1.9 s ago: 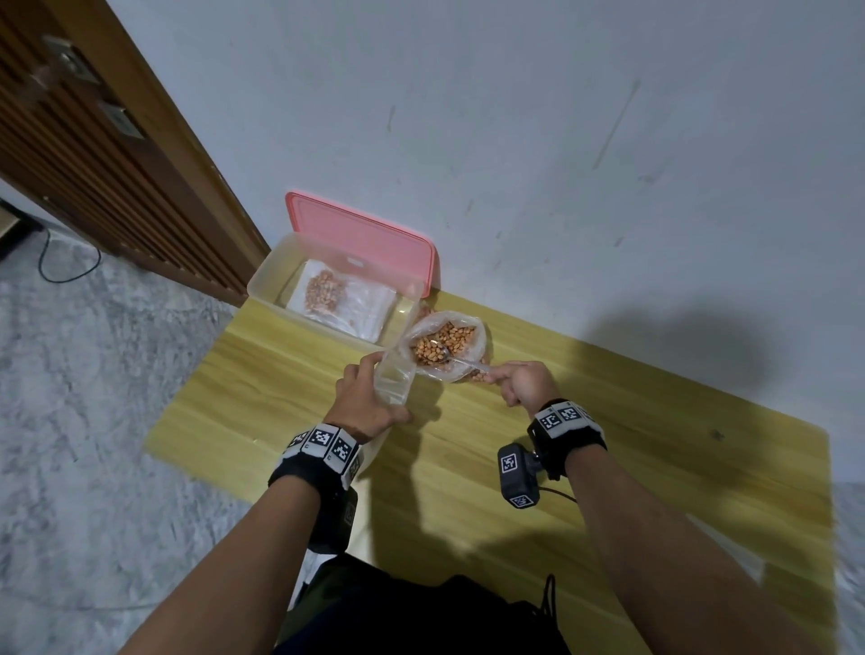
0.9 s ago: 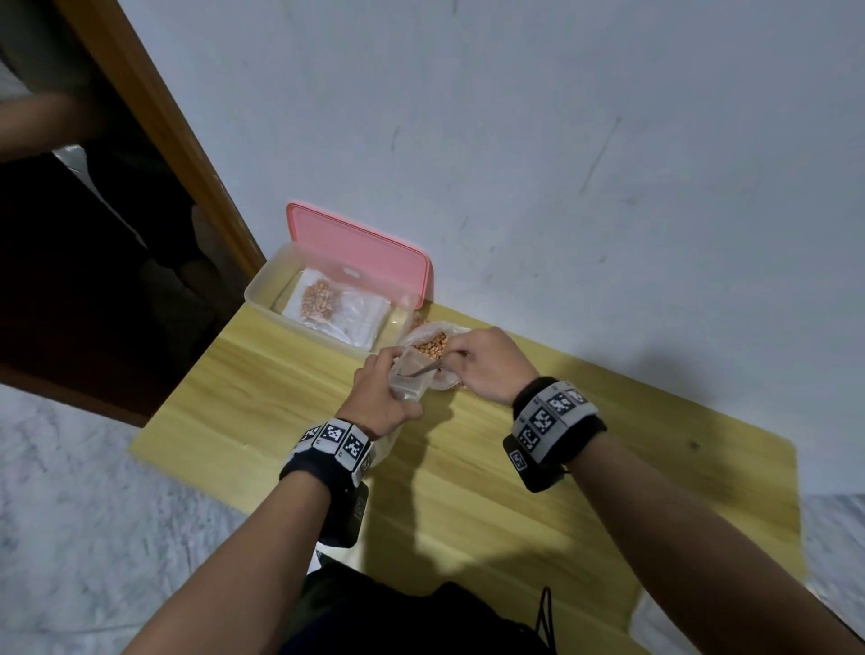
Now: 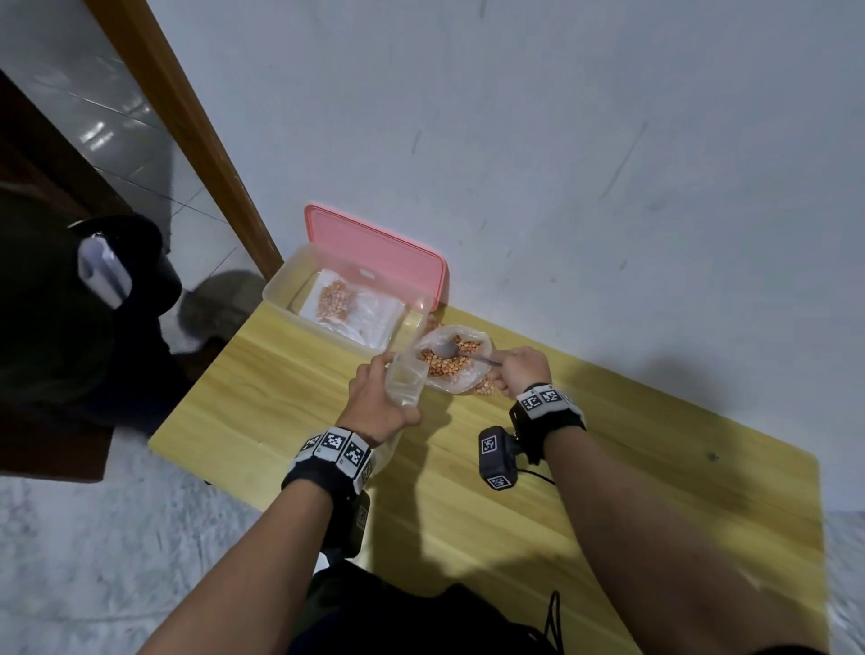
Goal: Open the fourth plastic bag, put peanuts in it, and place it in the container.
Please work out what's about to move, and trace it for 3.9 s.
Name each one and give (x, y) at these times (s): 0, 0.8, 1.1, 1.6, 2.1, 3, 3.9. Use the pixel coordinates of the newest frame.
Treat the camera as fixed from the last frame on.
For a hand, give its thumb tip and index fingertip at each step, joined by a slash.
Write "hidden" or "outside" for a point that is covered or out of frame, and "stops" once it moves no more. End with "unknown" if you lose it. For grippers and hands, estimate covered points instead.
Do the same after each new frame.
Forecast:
small clear zip bag: (404, 385) (401, 378) (388, 370) (336, 340) (319, 317) (328, 272) (344, 302)
left hand: (415, 418)/(395, 356) (435, 398)/(390, 336) (375, 335)/(369, 335) (339, 295)/(319, 305) (331, 272)/(327, 300) (300, 303)/(287, 296) (314, 289)/(315, 278)
right hand: (488, 353)/(492, 358) (411, 372)/(420, 347) (422, 334)/(418, 342) (364, 305)/(371, 307) (341, 274)/(368, 321) (373, 262)/(375, 270) (380, 322)/(380, 316)

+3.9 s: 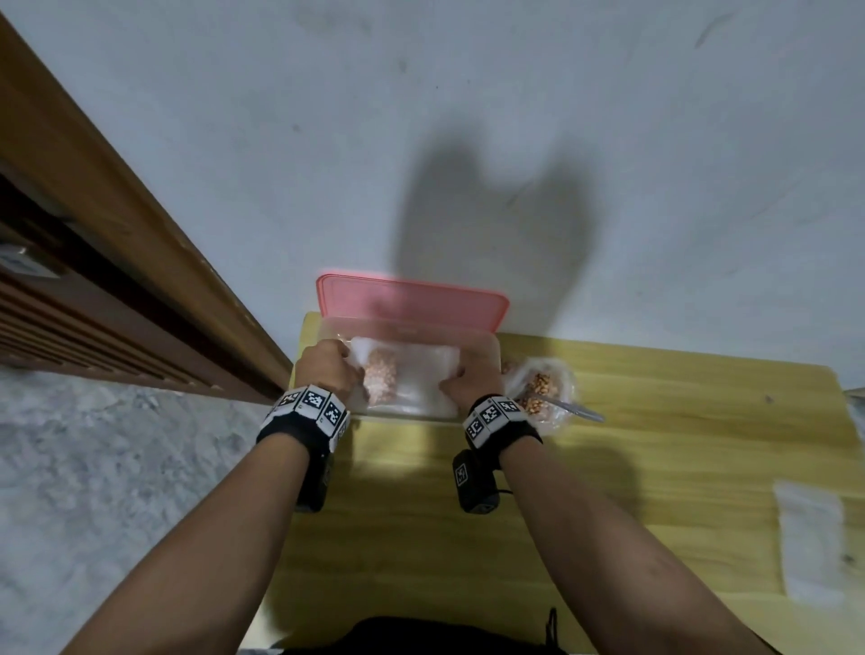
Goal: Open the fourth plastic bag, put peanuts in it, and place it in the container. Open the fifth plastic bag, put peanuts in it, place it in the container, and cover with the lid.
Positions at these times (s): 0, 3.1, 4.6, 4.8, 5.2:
small clear zip bag: (811, 543) hidden (549, 443) (550, 446) (545, 461)

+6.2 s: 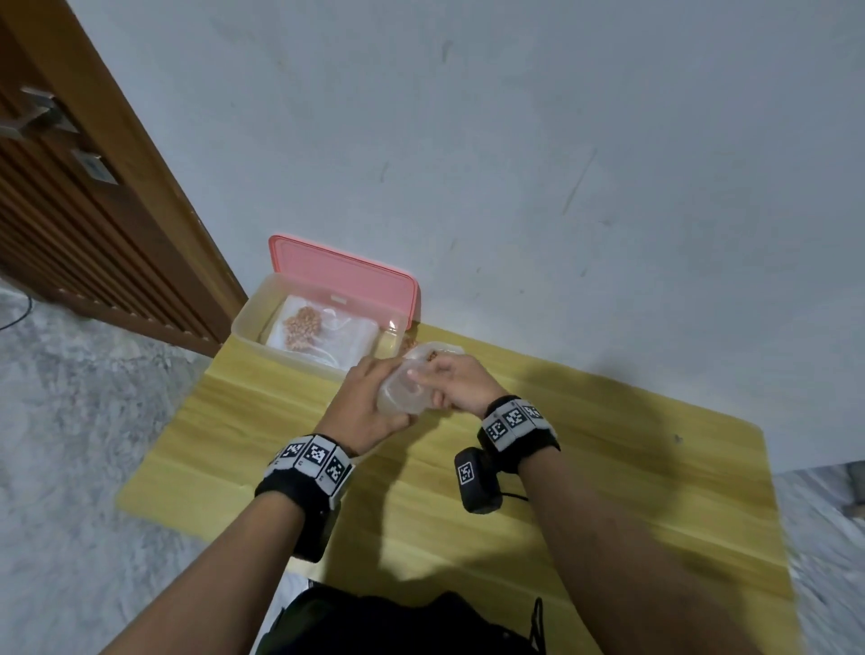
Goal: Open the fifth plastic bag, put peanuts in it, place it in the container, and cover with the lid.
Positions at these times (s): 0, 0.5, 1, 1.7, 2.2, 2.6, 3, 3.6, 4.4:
metal spoon: hidden (453, 378) (460, 373) (452, 383) (447, 390) (462, 387) (475, 365) (419, 370) (452, 376)
small clear zip bag: (403, 389) (387, 395) (380, 409) (384, 412) (385, 408) (390, 405) (391, 398) (406, 394) (379, 409)
left hand: (416, 421)/(407, 362) (407, 419)/(389, 364) (394, 438)/(379, 383) (399, 445)/(386, 387) (399, 441)/(383, 384) (407, 437)/(389, 379) (410, 430)/(388, 370) (413, 426)/(407, 368) (385, 446)/(374, 387)
right hand: (410, 370)/(418, 383) (470, 391)/(472, 408) (479, 387)/(480, 402) (472, 395)/(480, 413) (467, 396)/(467, 410) (493, 391)/(496, 402) (511, 360)/(518, 372) (433, 364)/(446, 379) (470, 385)/(467, 398)

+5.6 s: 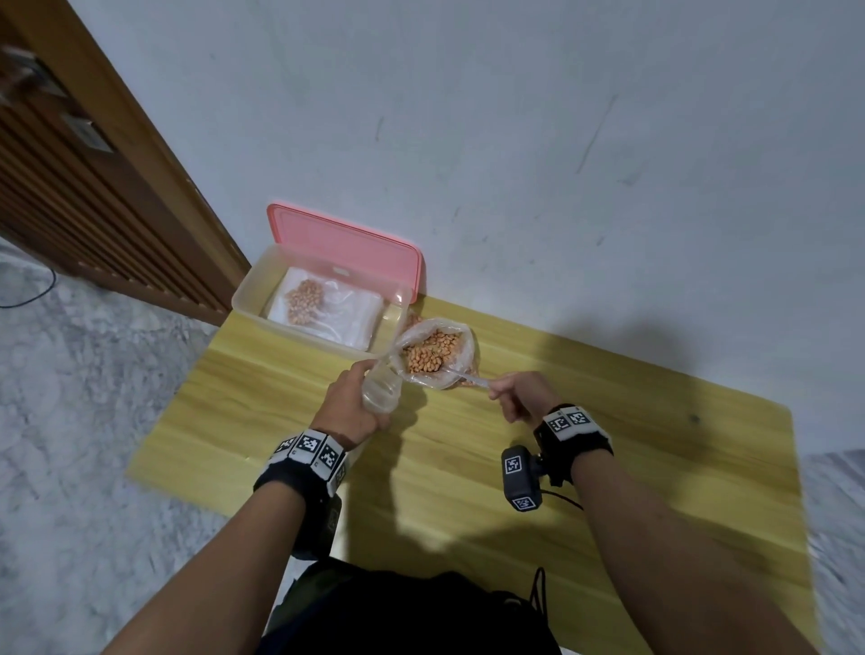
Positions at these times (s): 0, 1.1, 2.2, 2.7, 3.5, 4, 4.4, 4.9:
metal spoon: (462, 375) (424, 356) (457, 350) (461, 352) (446, 375) (466, 374) (465, 365) (418, 379)
small clear zip bag: (381, 390) (392, 380) (392, 387) (406, 388) (399, 389) (390, 391) (390, 389) (397, 388)
left hand: (387, 430)/(380, 367) (402, 416)/(386, 354) (395, 428)/(389, 366) (402, 418)/(405, 364) (403, 424)/(397, 366) (391, 430)/(388, 371) (396, 433)/(388, 368) (408, 426)/(395, 360)
right hand: (491, 387)/(494, 398) (457, 340)/(461, 357) (485, 350)/(499, 370) (492, 360)/(490, 370) (463, 390)/(467, 402) (495, 386)/(500, 394) (502, 368)/(512, 379) (439, 368)/(455, 385)

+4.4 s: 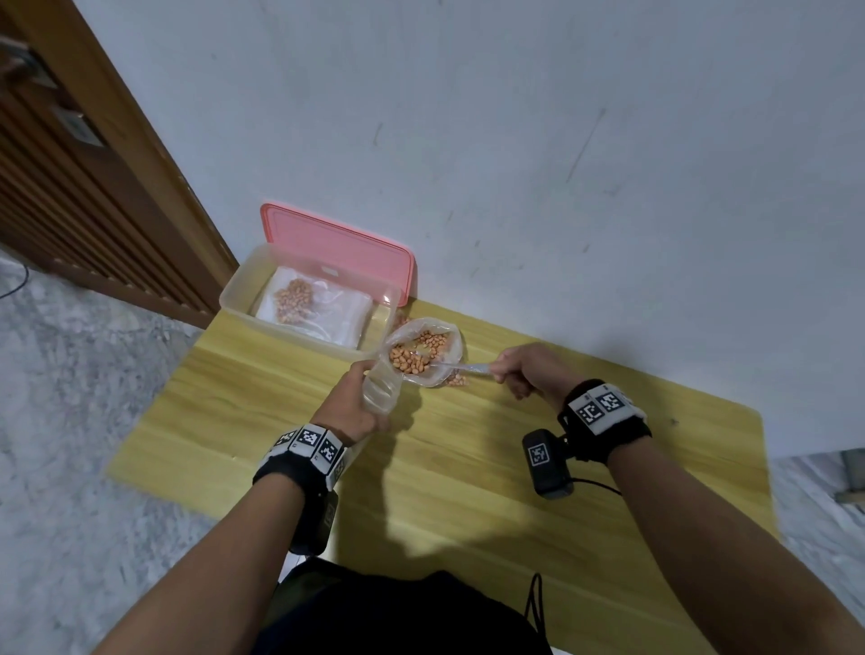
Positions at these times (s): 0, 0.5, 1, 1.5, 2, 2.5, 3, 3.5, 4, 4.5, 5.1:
metal spoon: (457, 366) (412, 378) (452, 351) (439, 356) hidden hidden hidden hidden hidden hidden (423, 340)
small clear zip bag: (381, 389) (389, 388) (367, 385) (371, 378) (386, 373) (358, 351) (330, 334) (308, 325) (308, 302) (303, 279) (315, 300)
left hand: (386, 433)/(380, 369) (399, 425)/(387, 361) (378, 423)/(364, 364) (393, 406)/(370, 345) (417, 396)/(373, 324) (345, 312)/(330, 325) (318, 298)/(318, 303) (297, 280)/(304, 293) (294, 297)/(300, 302) (270, 296)/(280, 301) (277, 288)/(275, 285)
right hand: (493, 369)/(503, 379) (432, 368)/(447, 385) (486, 341)/(481, 351) (464, 343)/(492, 328) (392, 362)/(402, 337) (392, 322)/(393, 326) (339, 307)/(339, 317) (335, 289)/(328, 302) (312, 276)/(316, 285) (350, 266)/(344, 272) (349, 308)/(362, 317)

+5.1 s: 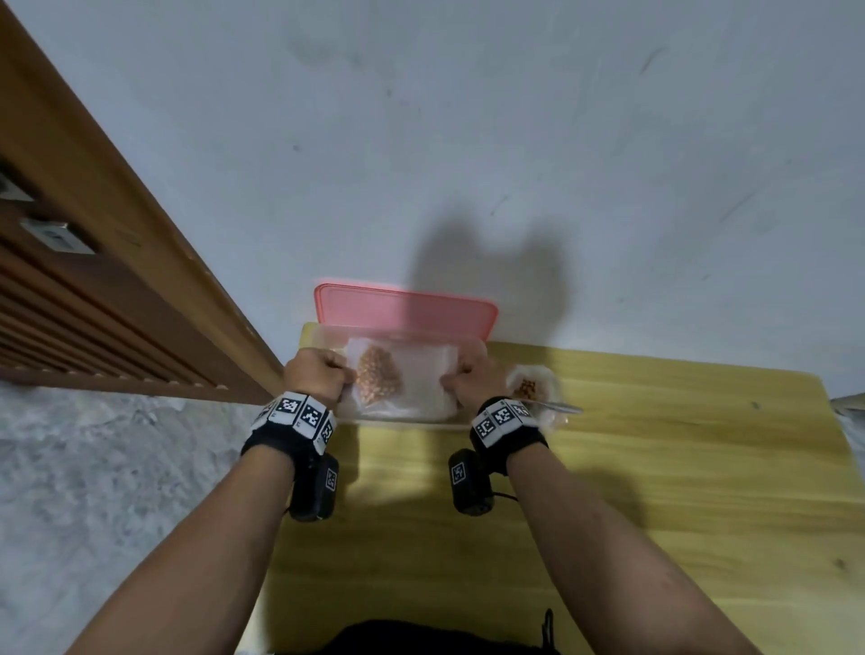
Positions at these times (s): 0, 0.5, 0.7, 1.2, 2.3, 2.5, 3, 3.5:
pink container lid: (406, 313) (406, 313) (406, 313) (403, 310) (398, 360) (396, 369) stops
left hand: (355, 375)/(353, 373) (352, 378)/(350, 379) (330, 366)/(336, 370) (317, 328)/(309, 309) (295, 364)/(298, 353) (302, 365)/(301, 358) (308, 374)/(303, 366) (313, 361)/(306, 360)
right hand: (445, 380)/(456, 385) (442, 383)/(449, 391) (466, 361)/(467, 373) (483, 334)/(483, 331) (496, 379)/(493, 366) (493, 387)/(488, 375) (484, 389)/(477, 389) (497, 373)/(494, 389)

